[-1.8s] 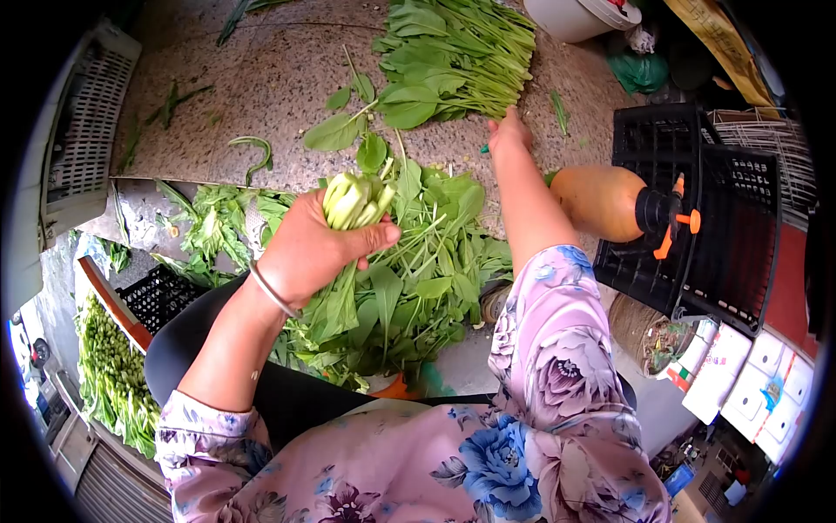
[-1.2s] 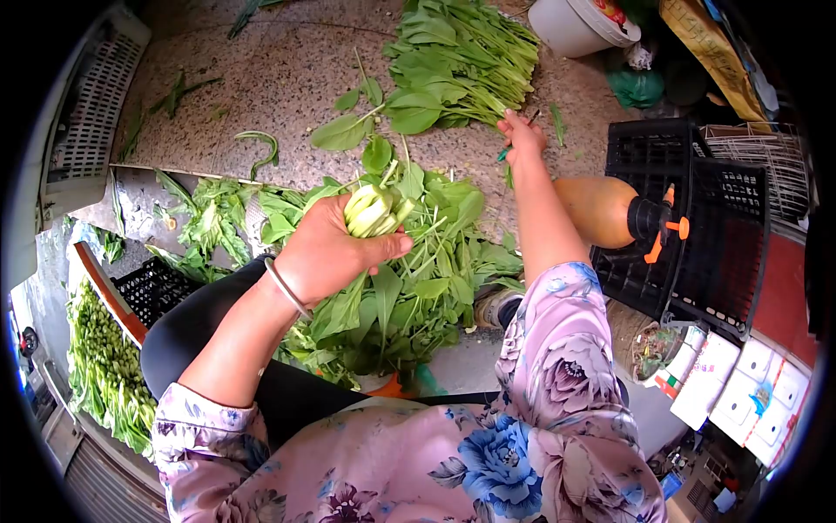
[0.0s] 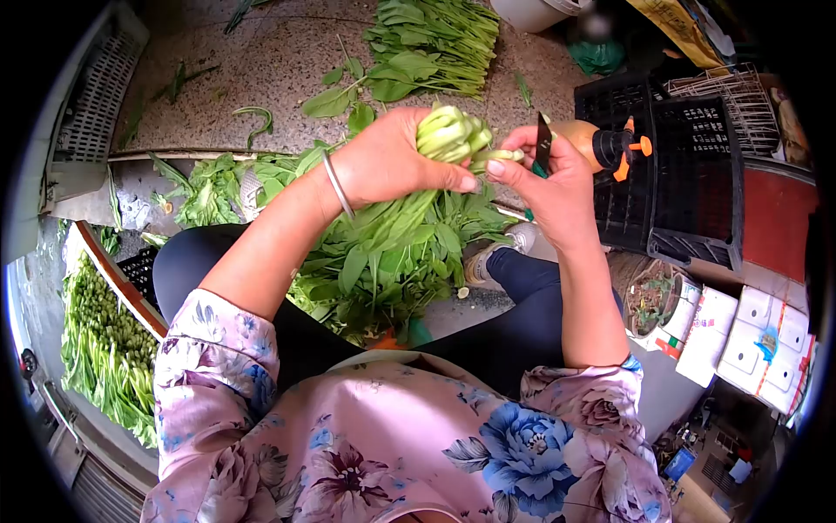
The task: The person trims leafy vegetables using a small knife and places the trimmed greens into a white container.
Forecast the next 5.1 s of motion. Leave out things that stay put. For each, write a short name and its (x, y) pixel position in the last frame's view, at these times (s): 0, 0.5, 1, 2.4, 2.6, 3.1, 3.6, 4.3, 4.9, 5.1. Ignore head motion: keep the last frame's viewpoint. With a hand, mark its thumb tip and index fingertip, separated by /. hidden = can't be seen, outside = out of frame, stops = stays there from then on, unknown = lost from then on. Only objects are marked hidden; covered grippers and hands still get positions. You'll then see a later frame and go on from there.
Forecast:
bunch of leafy greens: (418, 183) (425, 169) (413, 173) (400, 169) (382, 170) (319, 139) (325, 137) (310, 131) (353, 154) (367, 176)
small knife with green handle: (539, 163) (532, 145) (504, 177) (563, 147) (554, 157) (441, 171) (433, 177) (456, 202) (445, 213) (450, 210)
leafy green stalk: (464, 167) (486, 149) (461, 162) hidden hidden hidden hidden hidden hidden hidden
thin leafy green stalk: hidden hidden hidden hidden hidden hidden (404, 150) (408, 145) (397, 181) (403, 189)
left hand: (471, 185)/(479, 152) (471, 160)/(471, 137) (458, 166)/(451, 149) (359, 59)/(395, 60) (395, 97)/(398, 83) (349, 128)/(338, 115) (345, 132)/(333, 114) (343, 127)/(331, 105) (393, 170)/(392, 142) (400, 196)/(400, 170)
right hand: (492, 166)/(505, 145) (494, 137)/(490, 119) (490, 145)/(468, 127) (547, 118)/(531, 109) (537, 129)/(531, 130) (434, 170)/(434, 157) (425, 182)/(424, 168) (441, 183)/(432, 182) (424, 202)/(419, 199) (433, 189)/(423, 186)

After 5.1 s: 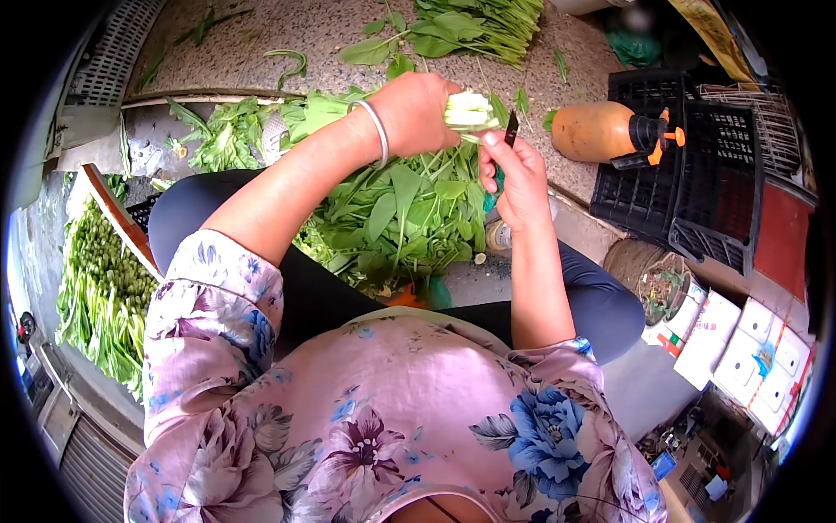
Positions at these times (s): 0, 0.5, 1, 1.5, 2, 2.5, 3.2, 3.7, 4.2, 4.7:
bunch of leafy greens: (421, 115) (413, 102) (403, 110) (410, 90) (411, 91) (464, 97) (481, 127) (480, 138) (481, 155) (482, 152)
small knife with green handle: (502, 161) (491, 167) (486, 136) (518, 80) (532, 86) (605, 111) (586, 149) (588, 153) (594, 144) (588, 159)
thin leafy green stalk: (455, 135) (459, 118) hidden hidden hidden hidden hidden hidden hidden hidden
leafy green stalk: hidden hidden hidden (471, 49) (471, 62) (527, 118) (510, 130) (511, 146) (506, 157) (500, 140)
left hand: (453, 139)/(455, 114) (455, 121)/(441, 103) (439, 122)/(430, 100) (446, 98)/(434, 82) (446, 101)/(438, 87) (509, 101)/(496, 76) (522, 127)/(527, 98) (519, 140)/(530, 111) (531, 129)/(532, 117) (522, 110)/(523, 105)
right hand: (488, 136)/(475, 134) (501, 129)/(481, 115) (478, 117)/(476, 117) (525, 46)/(520, 54) (530, 63)/(530, 67) (581, 81)/(581, 84) (583, 113)/(554, 89) (595, 123)/(558, 106) (572, 132)/(564, 124) (557, 159)/(559, 154)

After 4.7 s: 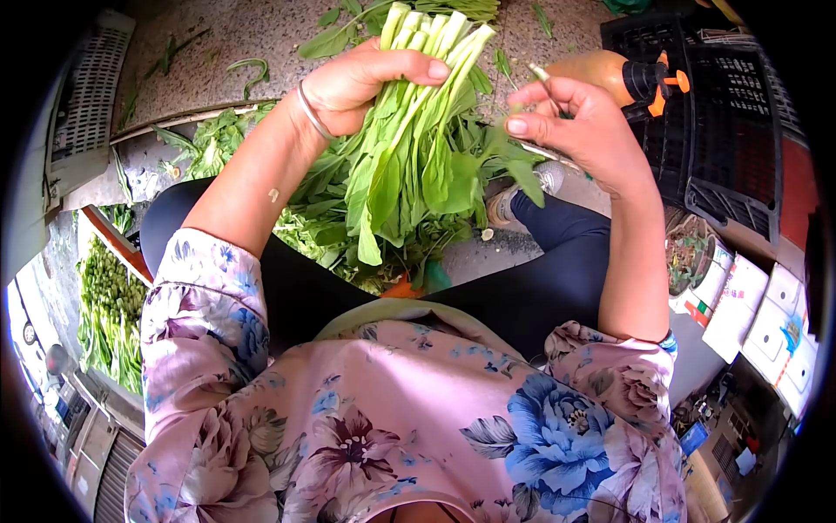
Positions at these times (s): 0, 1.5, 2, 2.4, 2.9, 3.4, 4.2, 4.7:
bunch of leafy greens: (411, 131) (400, 128) (387, 126) (385, 98) (390, 106) (398, 112) (374, 105) (406, 131)
small knife with green handle: (555, 115) (517, 107) (503, 28) (500, 21) (519, 90) (492, 110) (493, 40) (576, 109)
leafy green stalk: hidden hidden (433, 13) (437, 19) (444, 77) (425, 88) hidden hidden
leafy green stalk: hidden hidden hidden hidden hidden outside (439, 24) (488, 88)
left hand: (446, 71)/(456, 64) (456, 129)/(455, 105) (433, 140)/(437, 119) (432, 109)/(427, 93) (437, 105)/(437, 80) (436, 92)/(439, 72) (429, 112)/(422, 94) (459, 136)/(475, 108)
right hand: (512, 121)/(521, 114) (494, 114)/(491, 103) (487, 31)/(486, 29) (489, 22)/(493, 18) (485, 88)/(482, 85) (486, 76)/(468, 84) (480, 44)/(485, 38) (524, 104)/(517, 87)

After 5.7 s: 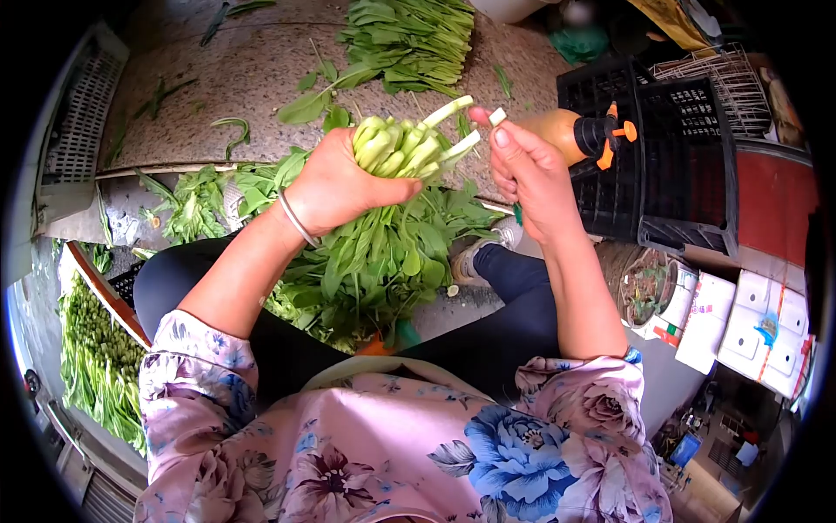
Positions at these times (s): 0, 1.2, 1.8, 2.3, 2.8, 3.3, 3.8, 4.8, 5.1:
bunch of leafy greens: (379, 196) (314, 149) (356, 172) (400, 209) (375, 189) (357, 193) (332, 195) (374, 203) (379, 200)
small knife with green handle: (509, 177) (579, 162) (534, 171) (509, 159) (553, 153) (530, 174) (458, 244) (505, 176) (475, 192)
leafy green stalk: hidden (473, 134) (442, 180) (435, 198) hidden hidden hidden hidden hidden
left hand: (419, 187)/(420, 160) (356, 123)/(354, 98) (412, 159)/(406, 137) (449, 198)/(461, 163) (269, 99)/(322, 52) (282, 123)/(305, 67) (248, 150)/(291, 86) (325, 181)/(335, 130) (342, 180)/(329, 129)
right hand: (494, 135)/(467, 120) (572, 119)/(552, 112) (489, 179)/(482, 157) (457, 165)/(455, 128) (523, 121)/(507, 102) (468, 173)/(474, 164) (421, 284)/(410, 259) (447, 192)/(447, 181) (424, 206)/(418, 185)

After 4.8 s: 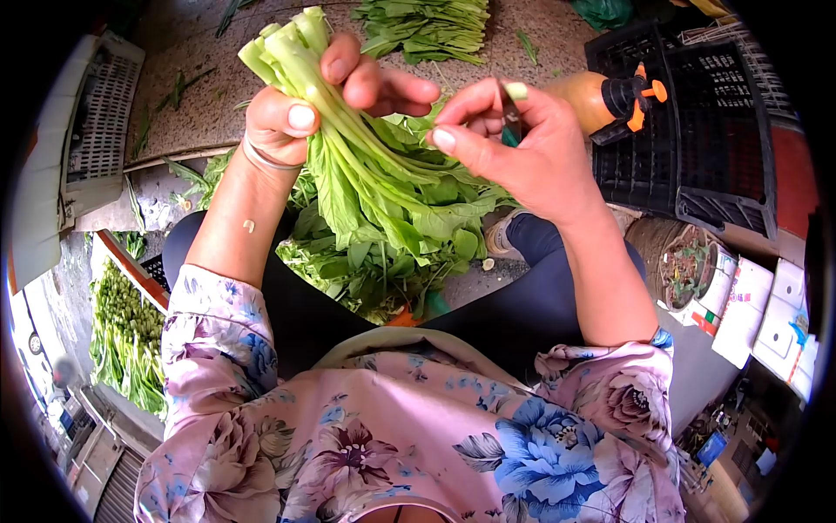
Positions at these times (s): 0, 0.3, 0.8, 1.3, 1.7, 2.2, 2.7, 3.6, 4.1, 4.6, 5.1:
bunch of leafy greens: (359, 150) (359, 147) (355, 151) (343, 142) (326, 162) (334, 147) (349, 158) (398, 129) (398, 141) (399, 166) (413, 183)
small knife with green handle: (509, 120) (479, 140) (457, 148) (517, 107) (487, 70) (476, 59) (503, 85) (487, 121) (501, 118) (506, 123) (493, 119)
small leafy green stalk: hidden hidden hidden hidden hidden (440, 53) (431, 46) (435, 77) hidden hidden hidden
left hand: (304, 131)/(315, 83) (315, 126)/(306, 82) (319, 46)/(304, 118) (269, 126)/(283, 77) (355, 146)/(366, 112) (372, 146)/(379, 122) (401, 166)/(403, 150) (429, 124)/(430, 100) (421, 136)/(416, 111) (441, 149)/(435, 86) (454, 177)/(471, 98)
right hand: (447, 139)/(447, 129) (424, 156)/(417, 136) (392, 182)/(392, 149) (465, 89)/(467, 94) (475, 194)/(474, 186) (468, 61)/(472, 57) (474, 73)/(476, 72) (475, 73)/(448, 69) (489, 100)/(482, 85) (467, 99)/(452, 88) (414, 147)/(441, 107)

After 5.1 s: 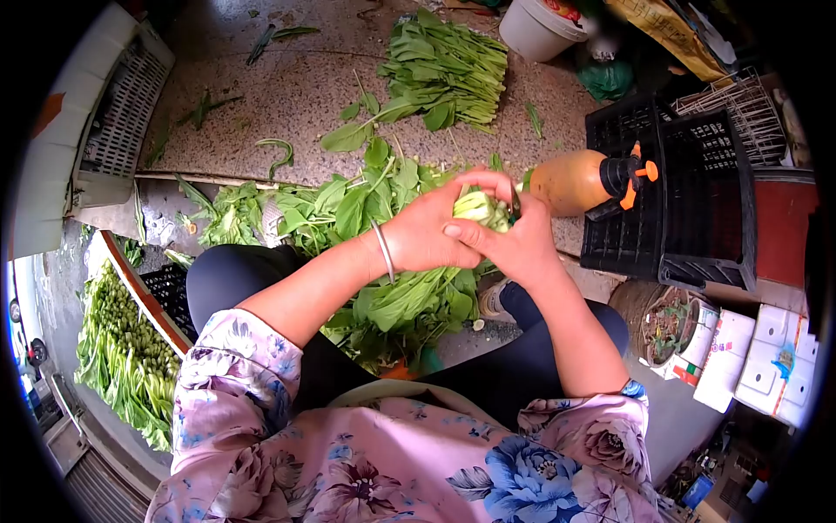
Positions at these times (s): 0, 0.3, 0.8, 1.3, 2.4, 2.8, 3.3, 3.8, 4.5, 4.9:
bunch of leafy greens: (438, 255) (443, 257) (452, 225) (400, 163) (105, 345) stops
small knife with green handle: (515, 209) (528, 216) (563, 203) (579, 229) (512, 193) (494, 198) (504, 200) (580, 275) hidden hidden
left hand: (474, 254)/(495, 185) (484, 264)/(513, 209) (507, 246)/(495, 171) (453, 142)/(417, 102) (114, 363)/(89, 332) (118, 372)/(90, 340) (136, 280)/(123, 245) (297, 259)/(284, 250) (242, 316)/(226, 290) (234, 424)/(224, 405)
right hand: (449, 228)/(470, 191) (468, 218)/(474, 200) (513, 181)/(518, 174) (573, 164)/(560, 140) (493, 201)/(495, 192) (471, 215)/(476, 202) (495, 214)/(497, 198) (573, 286)/(567, 271) (602, 322)/(599, 309) (620, 395)/(619, 383)

